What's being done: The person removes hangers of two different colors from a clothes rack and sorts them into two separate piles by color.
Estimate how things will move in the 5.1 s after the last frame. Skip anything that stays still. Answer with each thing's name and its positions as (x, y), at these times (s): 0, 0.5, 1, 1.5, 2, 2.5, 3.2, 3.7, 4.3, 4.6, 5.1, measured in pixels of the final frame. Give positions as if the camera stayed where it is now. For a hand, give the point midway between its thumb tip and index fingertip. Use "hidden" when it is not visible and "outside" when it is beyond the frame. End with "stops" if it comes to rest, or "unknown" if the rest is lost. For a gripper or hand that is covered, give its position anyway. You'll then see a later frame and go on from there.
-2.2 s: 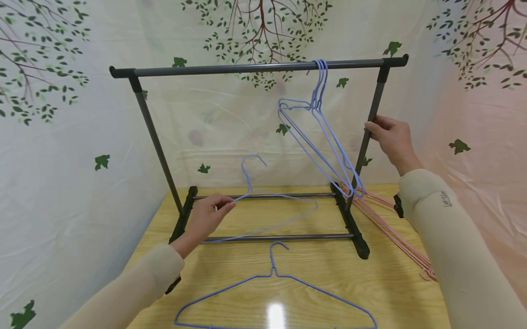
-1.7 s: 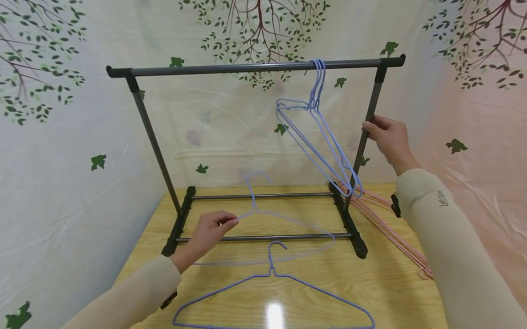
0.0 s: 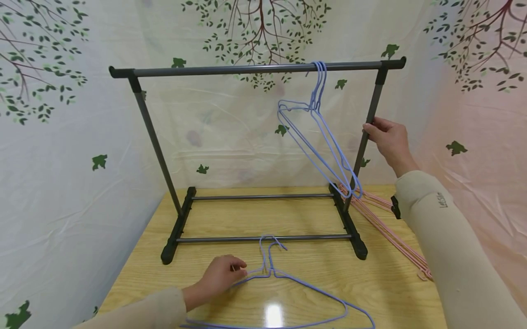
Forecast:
blue wire hanger: (313, 132) (313, 132) (313, 132) (313, 132) (313, 132) (313, 131) (306, 123) (297, 127) (273, 151) (260, 165) (239, 182)
left hand: (248, 271) (250, 260) (264, 218) (289, 161) (316, 132) (328, 133) (321, 129) (310, 135) (284, 157) (268, 171) (241, 189)

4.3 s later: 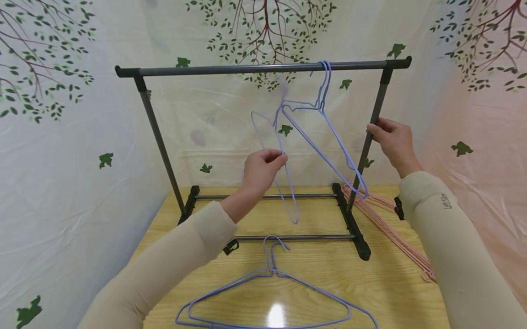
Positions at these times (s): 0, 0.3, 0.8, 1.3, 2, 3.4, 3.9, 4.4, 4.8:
blue wire hanger: (277, 151) (263, 164) (242, 181) (246, 185) (255, 207) (270, 275) (269, 283) (270, 292) (273, 298)
left hand: (287, 156) (271, 170) (244, 188) (228, 188) (232, 208) (241, 266) (242, 273) (245, 279) (249, 280)

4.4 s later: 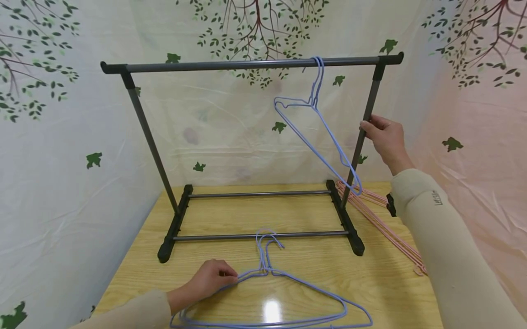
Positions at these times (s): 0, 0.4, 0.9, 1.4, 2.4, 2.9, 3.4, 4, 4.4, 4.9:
blue wire hanger: (315, 128) (315, 128) (315, 128) (315, 128) (315, 128) (315, 128) (314, 128) (311, 118) (307, 114) (287, 127)
left hand: (239, 278) (243, 279) (243, 256) (258, 195) (323, 127) (327, 125) (330, 127) (327, 123) (321, 120) (301, 133)

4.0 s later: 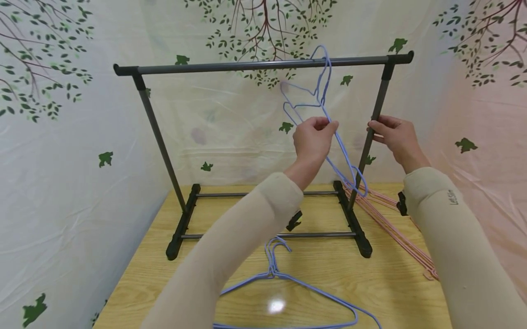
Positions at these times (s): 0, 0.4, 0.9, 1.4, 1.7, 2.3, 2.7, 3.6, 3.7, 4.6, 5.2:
blue wire hanger: (319, 119) (314, 114) (294, 128) (267, 163) (249, 177) (239, 181) (250, 197) (264, 268) (264, 273) (271, 294) (271, 294)
left hand: (335, 123) (329, 121) (308, 133) (274, 170) (251, 186) (222, 191) (226, 199) (237, 257) (238, 263) (245, 270) (276, 200)

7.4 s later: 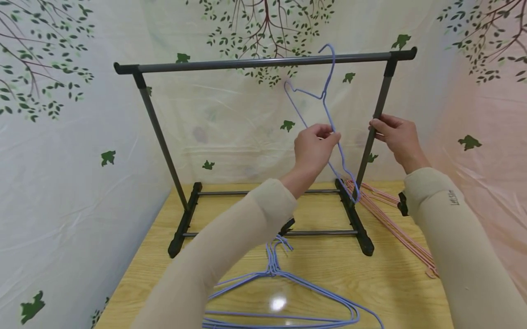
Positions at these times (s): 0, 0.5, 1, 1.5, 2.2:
blue notched wire hanger: (324, 123) (302, 156) (276, 172) (267, 212) (268, 264)
left hand: (338, 133) (308, 167) (258, 184) (244, 211) (242, 257)

